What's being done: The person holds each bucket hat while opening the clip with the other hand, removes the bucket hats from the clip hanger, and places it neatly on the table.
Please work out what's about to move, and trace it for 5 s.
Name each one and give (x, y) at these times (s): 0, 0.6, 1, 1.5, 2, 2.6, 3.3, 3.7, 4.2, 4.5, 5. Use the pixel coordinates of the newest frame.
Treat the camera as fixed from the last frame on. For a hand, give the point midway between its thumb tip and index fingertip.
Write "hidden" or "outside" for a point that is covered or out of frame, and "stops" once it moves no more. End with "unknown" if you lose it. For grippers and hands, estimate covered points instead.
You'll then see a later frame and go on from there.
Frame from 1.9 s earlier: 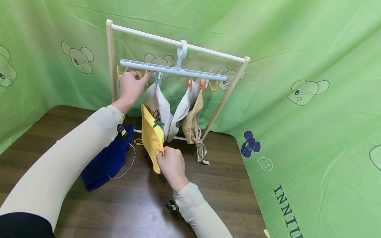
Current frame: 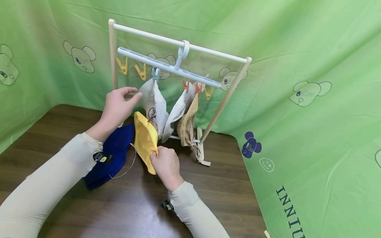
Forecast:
yellow bucket hat: (145, 139) (143, 138) (139, 138) (131, 132) (129, 134) (124, 138) (125, 143) (125, 142) (125, 143) (129, 148) (129, 148)
left hand: (150, 92) (140, 104) (134, 110) (127, 118) (124, 117) (119, 115) (118, 115) (118, 115) (119, 116) stops
right hand: (166, 156) (161, 155) (156, 154) (146, 157) (132, 162) (121, 169) (119, 174) (119, 174) (125, 168) (127, 164) (136, 161)

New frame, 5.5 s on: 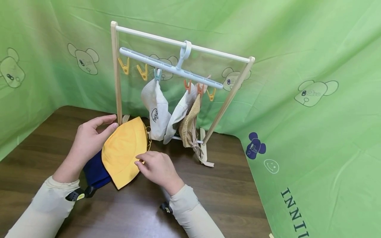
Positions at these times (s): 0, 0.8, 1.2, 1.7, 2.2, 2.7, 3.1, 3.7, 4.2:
left hand: (127, 121) (147, 128) (153, 115) (163, 94) (167, 82) (169, 77) (172, 74) (170, 72) (173, 72)
right hand: (146, 160) (153, 155) (156, 153) (158, 152) (159, 151) (161, 149) (163, 148) (169, 143) (173, 140)

